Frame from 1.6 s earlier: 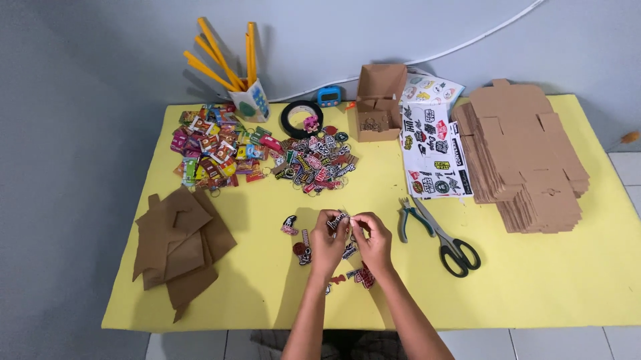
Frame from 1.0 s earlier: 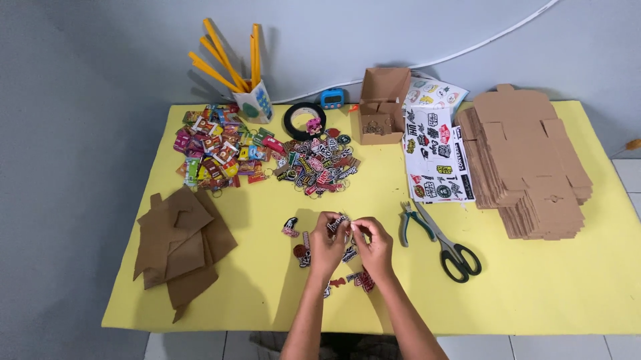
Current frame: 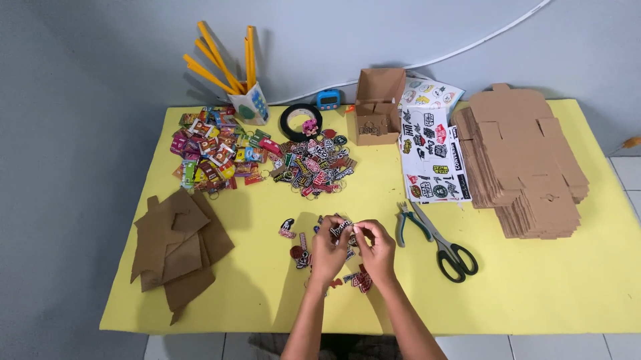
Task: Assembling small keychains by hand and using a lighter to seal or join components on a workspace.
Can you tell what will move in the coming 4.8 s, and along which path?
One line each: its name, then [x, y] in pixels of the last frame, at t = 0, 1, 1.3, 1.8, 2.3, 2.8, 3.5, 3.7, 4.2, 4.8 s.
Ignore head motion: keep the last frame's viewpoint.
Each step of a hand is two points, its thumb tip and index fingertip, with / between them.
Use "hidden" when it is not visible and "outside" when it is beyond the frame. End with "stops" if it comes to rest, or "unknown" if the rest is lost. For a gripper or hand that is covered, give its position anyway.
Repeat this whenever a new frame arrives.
black and white lettered charm: [340, 228] [319, 220] [322, 223] [325, 230] stops
left hand: [350, 231]/[346, 226] [329, 218]/[327, 215] [334, 224]/[330, 224] [337, 230]/[333, 229] [339, 233]/[333, 231] stops
right hand: [357, 229]/[357, 225] [358, 241]/[356, 238] [364, 243]/[359, 240] [359, 245]/[356, 242] [360, 244]/[356, 242] [361, 245]/[357, 243] stops

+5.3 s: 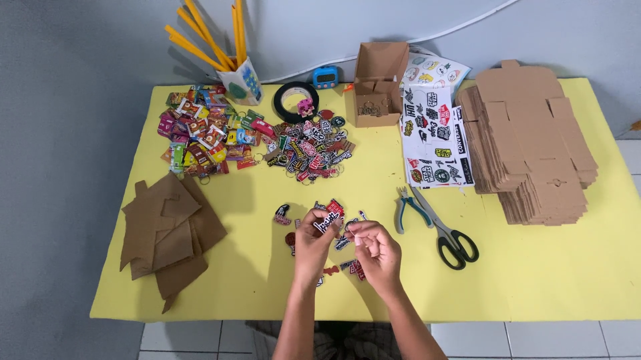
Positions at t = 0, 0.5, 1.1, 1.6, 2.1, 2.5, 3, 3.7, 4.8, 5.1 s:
black and white lettered charm: [325, 222] [327, 222] [327, 222] [327, 223] [328, 224] [330, 223] [331, 224] [336, 226] [331, 225] [337, 228]

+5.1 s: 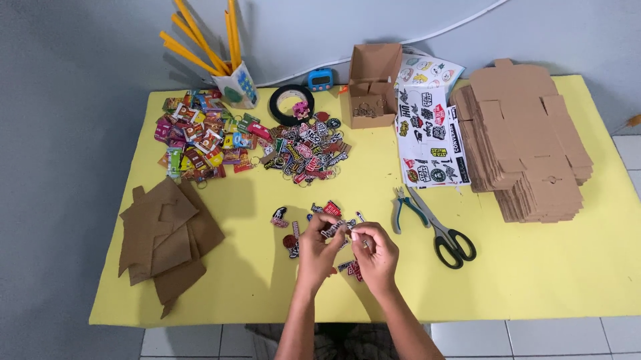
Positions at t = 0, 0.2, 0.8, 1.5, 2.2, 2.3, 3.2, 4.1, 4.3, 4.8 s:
black and white lettered charm: [334, 229] [330, 227] [333, 228] [334, 228] [335, 229] [330, 227] [314, 221] [327, 205] [342, 192] [366, 174]
thin metal needle: hidden hidden hidden hidden hidden hidden [355, 230] [366, 213] hidden hidden
left hand: [342, 228]/[336, 224] [338, 226]/[332, 222] [341, 226]/[337, 221] [342, 229]/[338, 223] [344, 230]/[338, 226] [339, 228]/[333, 224] [325, 225]/[317, 222] [336, 207]/[329, 206] [348, 190]/[342, 191] [373, 170]/[366, 172]
right hand: [357, 235]/[355, 232] [356, 235]/[355, 233] [358, 235]/[357, 232] [357, 234]/[356, 231] [358, 234]/[357, 231] [357, 237]/[356, 232] [361, 236]/[358, 232] [371, 216]/[374, 212] [372, 213]/[374, 208] [373, 124]/[375, 120]

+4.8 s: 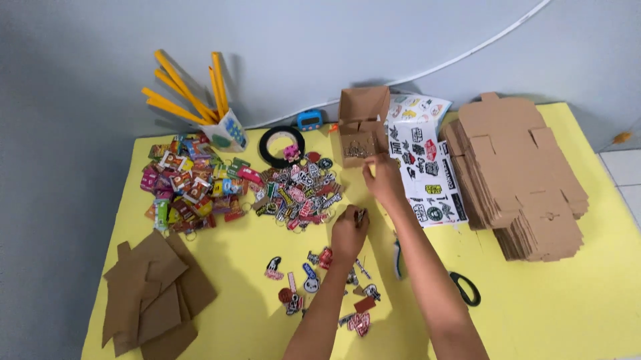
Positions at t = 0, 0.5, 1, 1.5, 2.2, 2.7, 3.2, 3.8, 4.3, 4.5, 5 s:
black and white lettered charm: [360, 217] [357, 217] [356, 218] [357, 218] [358, 218] [354, 249] [352, 256] [349, 267] stops
metal key ring with chain: hidden hidden [358, 135] [361, 129] [365, 154] [362, 209] [350, 237] [353, 250] [345, 264] stops
left hand: [366, 214]/[360, 216] [363, 216]/[357, 216] [362, 217]/[357, 217] [362, 217]/[357, 217] [362, 217]/[357, 216] [356, 253]/[351, 244] [360, 259]/[344, 236] [347, 262]/[344, 254] [345, 268]/[342, 266] [343, 270]/[344, 264] [346, 275]/[343, 263]
right hand: [364, 167]/[365, 163] [353, 146]/[353, 143] [358, 132]/[357, 128] [360, 126]/[359, 126] [365, 159]/[356, 145] [361, 209]/[352, 199] [349, 236]/[342, 224] [359, 248]/[353, 238] [349, 268]/[341, 261] [346, 271]/[343, 261] [349, 270]/[348, 266]

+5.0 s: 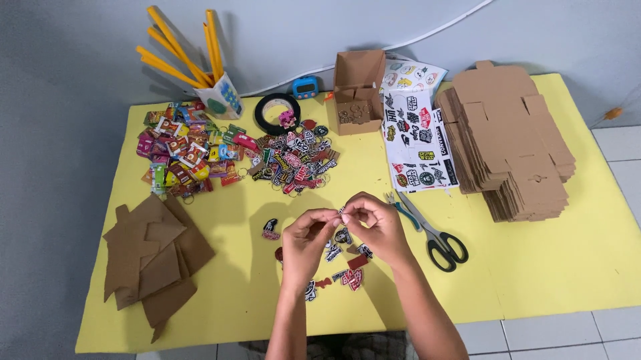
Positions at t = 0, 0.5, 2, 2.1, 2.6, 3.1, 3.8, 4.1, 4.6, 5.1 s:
metal key ring with chain: [342, 213] [342, 217] [340, 218] [340, 219] [336, 222] [341, 220] [343, 225] [340, 223] [317, 225] [318, 232]
left hand: [342, 223]/[338, 213] [345, 224]/[342, 215] [339, 227]/[339, 221] [338, 226]/[339, 222] [336, 226]/[338, 226] [337, 221]/[342, 221] [340, 229]/[338, 225] [337, 228]/[335, 224] [318, 224]/[319, 222] [322, 231]/[324, 228]
right hand: [345, 220]/[343, 216] [345, 220]/[343, 221] [347, 222]/[343, 219] [347, 222]/[343, 220] [346, 222]/[341, 221] [346, 219]/[346, 218] [346, 223]/[346, 220] [344, 224]/[345, 222] [376, 223]/[401, 201] [385, 227]/[401, 211]

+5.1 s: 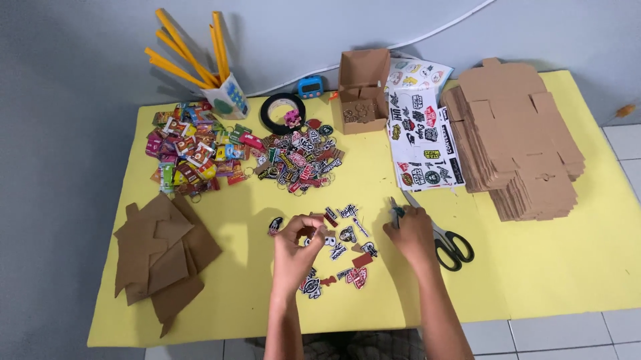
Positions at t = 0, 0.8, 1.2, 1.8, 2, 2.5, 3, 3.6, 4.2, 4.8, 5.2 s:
metal key ring with chain: [322, 231] [336, 232] [337, 234] [339, 239] [339, 239] [339, 240] [334, 230] [348, 242] [349, 231] [357, 228] [357, 226]
teal-handled pliers: [396, 212] [358, 235] [360, 236] [360, 239] [360, 239] [360, 239] [377, 211] [372, 207] [366, 225] [371, 228] [374, 229]
left hand: [325, 230]/[327, 227] [331, 235]/[334, 235] [334, 235]/[335, 228] [337, 240]/[335, 237] [334, 242]/[334, 237] [335, 241]/[335, 235] [332, 231]/[331, 226] [339, 242]/[338, 240] [342, 236]/[339, 235] [350, 229]/[353, 225] [351, 227]/[355, 224]
right hand: [389, 226]/[405, 211] [356, 245]/[355, 213] [355, 249]/[354, 216] [356, 250]/[354, 221] [358, 252]/[355, 220] [356, 250]/[354, 221] [372, 222]/[373, 198] [366, 214]/[371, 195] [361, 232]/[361, 217] [353, 237]/[359, 227] [358, 232]/[364, 227]

